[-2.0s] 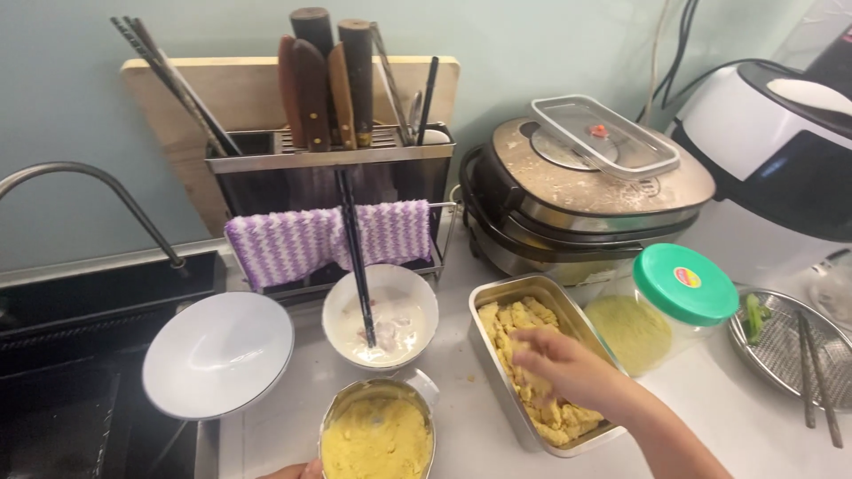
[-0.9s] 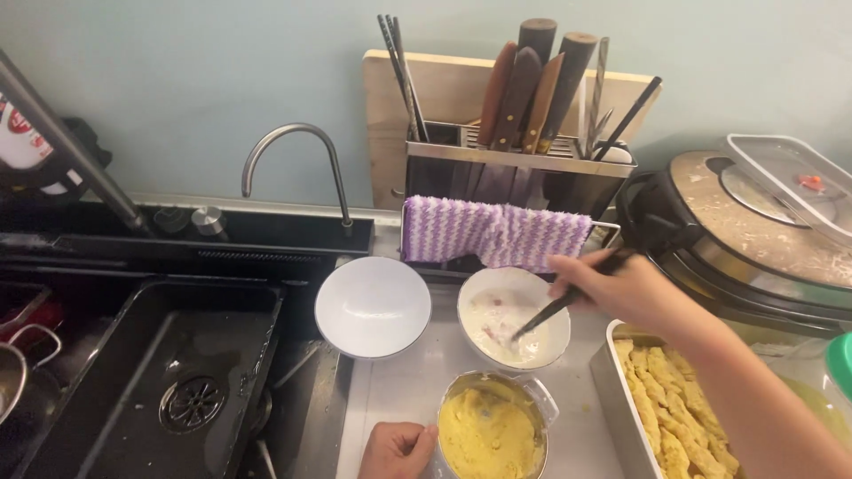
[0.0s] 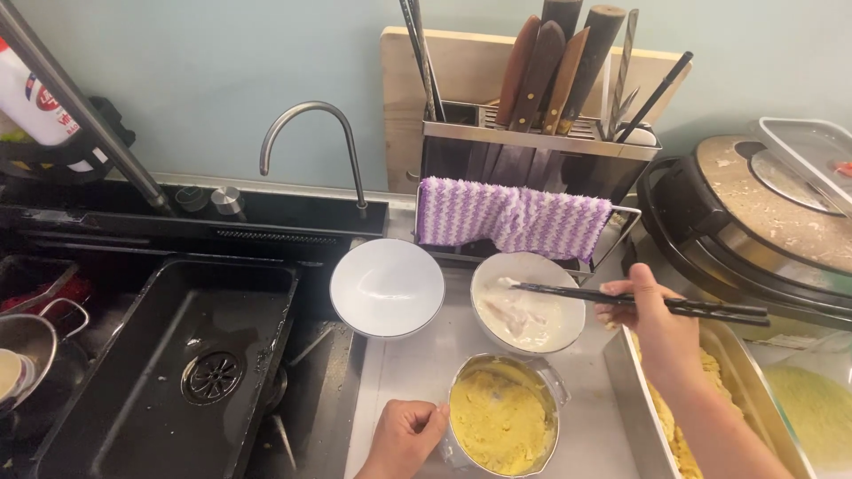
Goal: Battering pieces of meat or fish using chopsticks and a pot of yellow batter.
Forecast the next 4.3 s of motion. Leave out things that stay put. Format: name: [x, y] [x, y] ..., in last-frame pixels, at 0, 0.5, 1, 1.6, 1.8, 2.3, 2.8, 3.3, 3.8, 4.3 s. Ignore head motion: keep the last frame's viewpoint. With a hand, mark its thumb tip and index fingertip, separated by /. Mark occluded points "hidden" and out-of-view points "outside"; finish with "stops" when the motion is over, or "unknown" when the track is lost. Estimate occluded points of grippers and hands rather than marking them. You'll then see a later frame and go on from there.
pair of black chopsticks: [639, 302] [592, 305] [646, 297] [626, 302] [620, 304] [650, 328] [712, 318] [724, 315] stops
strip of meat: hidden hidden [515, 275] [501, 294] [513, 303] [525, 318] [556, 292] [569, 292] stops
right hand: [649, 269]/[615, 290] [561, 284]/[555, 303] [678, 267]/[634, 289] [644, 268]/[606, 291] [614, 273]/[589, 297] [644, 292]/[616, 318] [735, 283]/[691, 306] [741, 278]/[693, 299] [743, 276]/[699, 303] [746, 279]/[700, 302]

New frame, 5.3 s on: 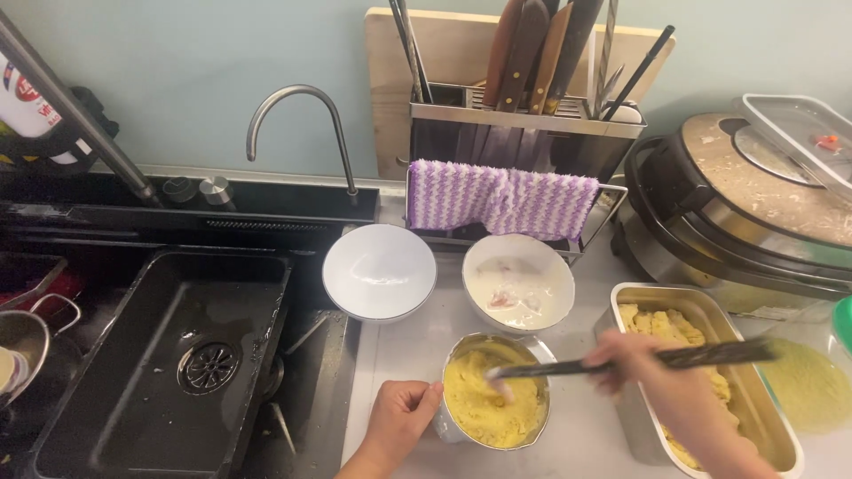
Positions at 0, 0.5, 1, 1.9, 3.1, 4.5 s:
pair of black chopsticks: [631, 362] [617, 239] [507, 217] stops
strip of meat: [499, 385] [483, 386] [483, 386] [478, 384] [476, 386] [470, 384]
right hand: [617, 337]/[598, 359] [608, 190]/[586, 242] [514, 267]/[513, 277] [472, 390]/[472, 354] [470, 400]/[465, 355] [474, 396]/[463, 367]

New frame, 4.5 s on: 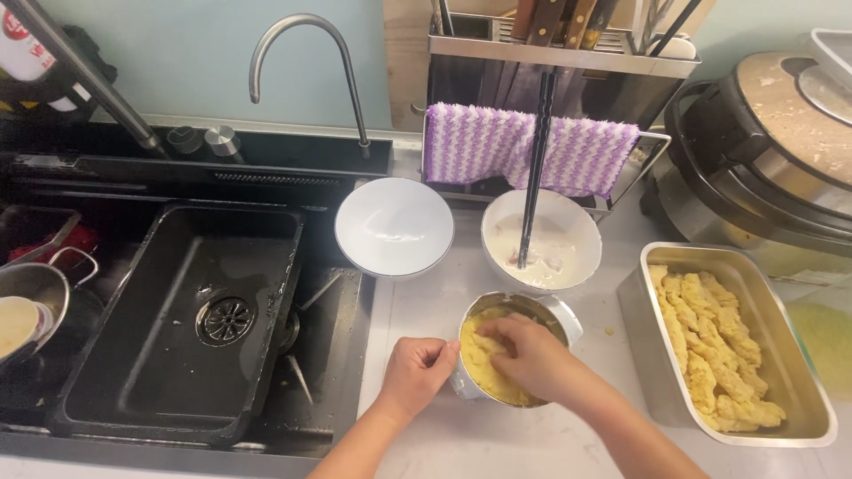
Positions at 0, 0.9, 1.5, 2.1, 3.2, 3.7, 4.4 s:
pair of black chopsticks: [535, 170] [535, 170] [535, 170] [535, 170] [648, 195] [617, 224] [614, 249]
strip of meat: [493, 346] [493, 344] [505, 333] [717, 298] hidden hidden hidden
right hand: [497, 357]/[485, 328] [498, 354]/[486, 323] [504, 349]/[490, 319] [720, 267]/[710, 258] [629, 177]/[624, 184] [613, 190]/[587, 218] [590, 243]/[586, 233]

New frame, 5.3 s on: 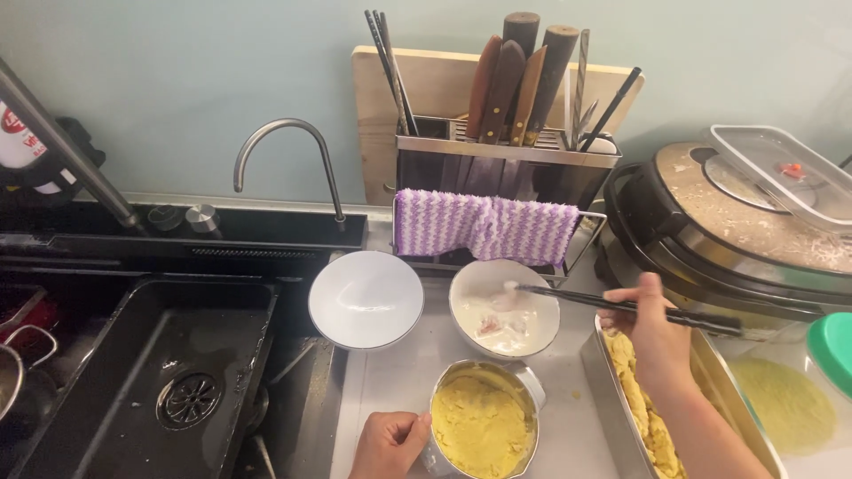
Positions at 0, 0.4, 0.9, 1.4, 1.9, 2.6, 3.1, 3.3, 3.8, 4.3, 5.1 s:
pair of black chopsticks: [628, 307] [624, 313] [611, 304] [660, 315] [673, 314] [602, 386] [544, 282] [510, 250] [493, 242] stops
strip of meat: [506, 295] [509, 297] [497, 287] [522, 282] [525, 285] [474, 417] [463, 411] [463, 411] [463, 411] [471, 411] [462, 408]
right hand: [654, 277]/[616, 298] [612, 289]/[601, 300] [643, 278]/[606, 297] [693, 285]/[648, 305] [701, 284]/[654, 307] [597, 366]/[587, 386] [552, 224]/[543, 272] [490, 227]/[500, 263] [466, 420]/[463, 450] [460, 419]/[464, 378] [458, 432]/[451, 389]

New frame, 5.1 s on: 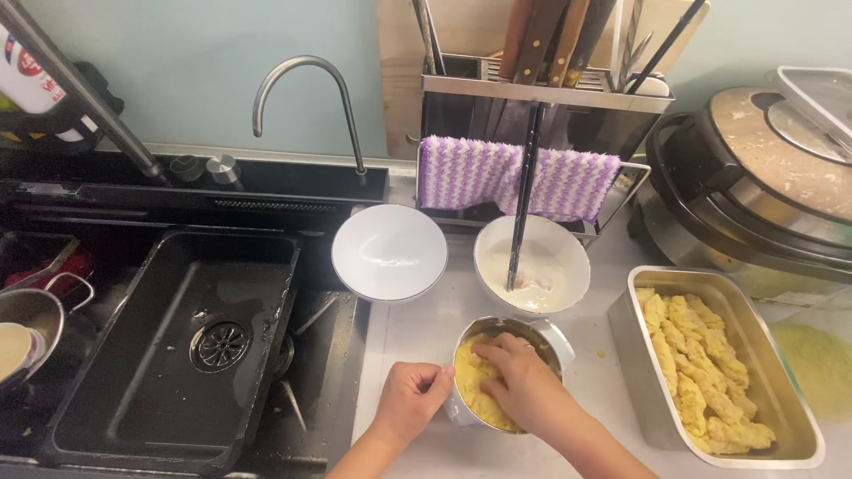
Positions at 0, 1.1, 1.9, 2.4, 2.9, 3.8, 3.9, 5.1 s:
pair of black chopsticks: [524, 197] [524, 197] [524, 197] [524, 197] [524, 197] [524, 197] [524, 197] [587, 238]
strip of meat: [489, 366] [483, 369] [488, 366] [480, 366] [481, 361] [516, 351] [589, 321] hidden
left hand: [451, 370]/[427, 400] [452, 371]/[428, 400] [452, 370]/[432, 400] [454, 371]/[432, 400] [455, 372]/[434, 402] [440, 374]/[446, 386] [440, 372]/[446, 384] [452, 377]/[446, 407]
right hand: [485, 389]/[478, 347] [481, 385]/[474, 353] [488, 380]/[477, 348] [490, 381]/[478, 348] [490, 372]/[480, 345] [521, 365]/[508, 342] [587, 337]/[573, 311] [573, 207]/[574, 237]

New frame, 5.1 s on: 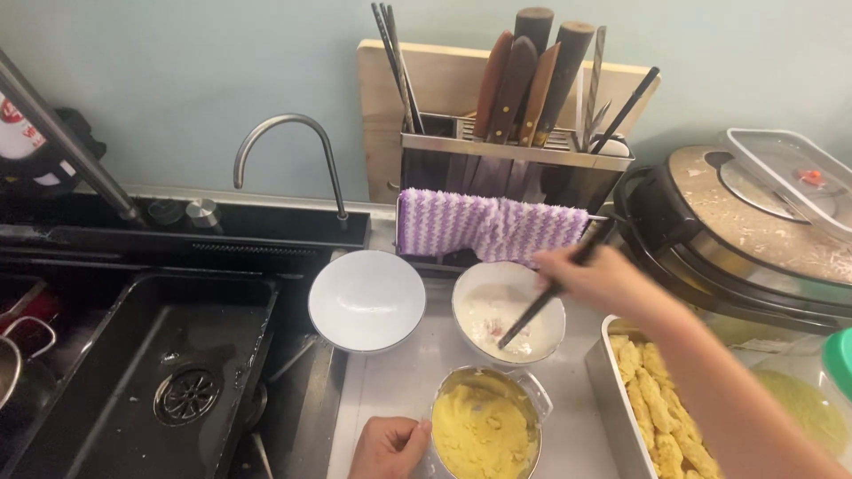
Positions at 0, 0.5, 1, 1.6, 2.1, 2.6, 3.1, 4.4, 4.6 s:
pair of black chopsticks: [554, 286] [593, 328] [623, 317] [607, 349] [605, 357] [560, 354] [616, 320] [638, 324] [667, 323]
strip of meat: hidden hidden [510, 305] [508, 299] [505, 320] [497, 312] [491, 305] [500, 299] [533, 300]
right hand: [539, 257]/[542, 285] [562, 332]/[571, 332] [619, 295]/[600, 307] [571, 337]/[584, 339] [567, 355]/[577, 352] [531, 360]/[531, 356] [632, 292]/[599, 311] [669, 295]/[632, 318] [695, 293]/[657, 314]

